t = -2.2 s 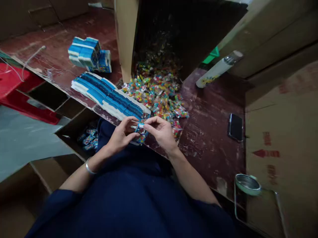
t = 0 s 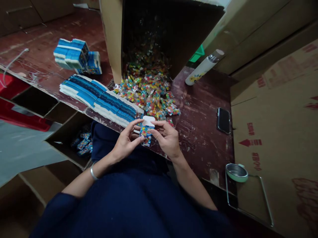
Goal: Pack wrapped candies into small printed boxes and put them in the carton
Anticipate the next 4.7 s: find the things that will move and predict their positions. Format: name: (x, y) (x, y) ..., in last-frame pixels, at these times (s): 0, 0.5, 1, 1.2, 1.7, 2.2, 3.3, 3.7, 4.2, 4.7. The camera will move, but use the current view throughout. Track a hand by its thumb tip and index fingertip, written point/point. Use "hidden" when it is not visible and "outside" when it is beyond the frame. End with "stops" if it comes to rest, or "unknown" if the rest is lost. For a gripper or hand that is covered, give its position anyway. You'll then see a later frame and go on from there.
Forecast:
small blue printed box: (146, 134) (142, 136) (139, 136) (132, 135) hidden hidden hidden hidden hidden hidden
small blue printed box: (139, 118) (139, 118) (139, 118) (139, 118) (139, 118) (133, 130) (137, 134) (135, 135) (134, 134) (129, 155)
left hand: (147, 138)/(142, 122) (144, 136)/(137, 124) (140, 137)/(139, 125) (130, 135)/(130, 127) (109, 126)/(108, 124) (132, 128)/(137, 119) (139, 137)/(134, 125) (136, 134)/(127, 122) (134, 135)/(131, 119) (130, 151)/(134, 140)
right hand: (149, 130)/(150, 123) (145, 128)/(148, 128) (141, 125)/(146, 131) (142, 126)/(139, 126) (138, 131)/(138, 130) (133, 145)/(134, 128) (140, 127)/(139, 124) (137, 126)/(140, 122) (135, 121)/(139, 125) (166, 117)/(168, 118)

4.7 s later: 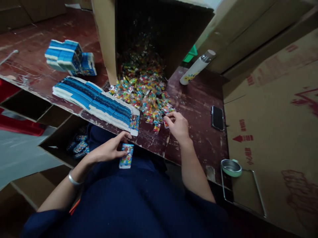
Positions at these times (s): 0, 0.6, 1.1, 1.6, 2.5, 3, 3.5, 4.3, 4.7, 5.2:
small blue printed box: (127, 156) (138, 137) (137, 135) (134, 138) (100, 125) hidden hidden hidden hidden hidden
small blue printed box: (134, 122) (134, 122) (134, 122) (134, 122) (134, 122) (135, 124) (129, 138) (131, 131) (129, 136) (127, 135)
wrapped colorful candy: (166, 123) (159, 124) hidden hidden hidden hidden hidden hidden hidden hidden
left hand: (127, 152)/(131, 141) (136, 143)/(136, 135) (140, 138)/(133, 125) (139, 138)/(130, 126) (110, 131)/(109, 122) (123, 126)/(125, 130) (131, 142)/(136, 131) (131, 132)/(124, 118) (129, 134)/(125, 126) (126, 136)/(125, 123)
right hand: (162, 116)/(164, 118) (163, 119)/(167, 119) (142, 127)/(140, 125) (138, 128)/(142, 125) (132, 131)/(134, 121) (142, 133)/(137, 133) (131, 143)/(132, 129) (133, 128)/(135, 118) (133, 127)/(136, 125) (128, 126)/(134, 127)

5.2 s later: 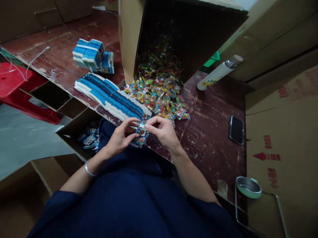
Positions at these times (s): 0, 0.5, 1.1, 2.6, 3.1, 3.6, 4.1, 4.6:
small blue printed box: (142, 134) (139, 138) (147, 154) (151, 136) (152, 137) (151, 139) (148, 137) (106, 117)
left hand: (139, 135)/(139, 122) (139, 135)/(140, 126) (145, 150)/(145, 143) (149, 140)/(147, 133) (149, 139)/(146, 124) (151, 138)/(144, 129) (146, 138)/(145, 123) (108, 121)/(109, 112)
right hand: (143, 126)/(147, 127) (143, 129)/(144, 130) (152, 146)/(147, 147) (155, 132)/(155, 137) (154, 134)/(151, 135) (153, 132)/(153, 129) (149, 126)/(152, 130) (142, 135)/(144, 122)

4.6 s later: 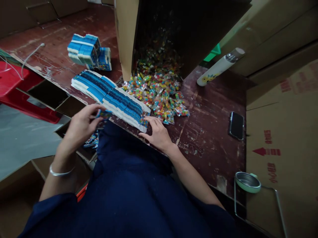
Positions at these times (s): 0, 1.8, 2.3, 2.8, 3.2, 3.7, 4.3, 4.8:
small blue printed box: (145, 120) hidden hidden (137, 122) (146, 128) (143, 146) (151, 126) (156, 125)
wrapped colorful candy: hidden hidden hidden hidden hidden (167, 116) (170, 114) (157, 119)

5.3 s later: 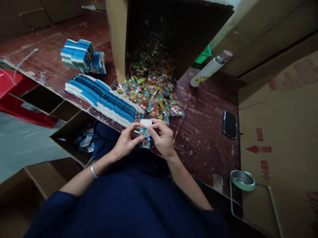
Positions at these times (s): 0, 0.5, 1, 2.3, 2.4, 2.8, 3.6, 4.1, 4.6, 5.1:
small blue printed box: (140, 116) (140, 116) (140, 116) (140, 116) (140, 116) (140, 116) (137, 140) (138, 129) (138, 135) (133, 135)
left hand: (147, 136)/(143, 127) (140, 136)/(138, 123) (138, 137)/(138, 122) (87, 123)/(85, 111) (98, 122)/(96, 113) (126, 130)/(125, 129) (140, 142)/(146, 137) (139, 131)/(131, 117) (138, 134)/(137, 126) (132, 134)/(131, 124)
right hand: (147, 128)/(147, 128) (141, 126)/(145, 126) (140, 123)/(144, 129) (159, 123)/(158, 122) (147, 126)/(147, 121) (139, 130)/(139, 128) (137, 138)/(145, 134) (142, 127)/(144, 122) (142, 127)/(143, 128) (135, 127)/(139, 126)

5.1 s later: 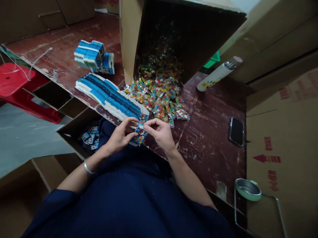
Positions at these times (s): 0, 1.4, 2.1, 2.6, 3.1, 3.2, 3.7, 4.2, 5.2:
small blue printed box: (140, 134) (142, 131) (147, 135) (144, 134) (141, 137) (140, 136) (128, 127) hidden hidden
small blue printed box: (144, 118) (144, 118) (144, 118) (144, 118) (144, 118) (144, 118) (144, 118) (144, 118) (138, 125)
left hand: (139, 134)/(138, 123) (141, 138)/(141, 131) (150, 139)/(146, 127) (146, 137)/(141, 123) (142, 137)/(141, 126) (141, 136)/(139, 127) (129, 127)/(122, 119) (121, 125)/(119, 126) (137, 122)/(140, 123)
right hand: (142, 126)/(145, 126) (170, 120)/(172, 121) (150, 129)/(149, 129) (145, 126)/(149, 127) (147, 126)/(147, 133) (145, 130)/(143, 130) (147, 128)/(148, 117) (145, 131)/(143, 133) (141, 146)/(137, 141)

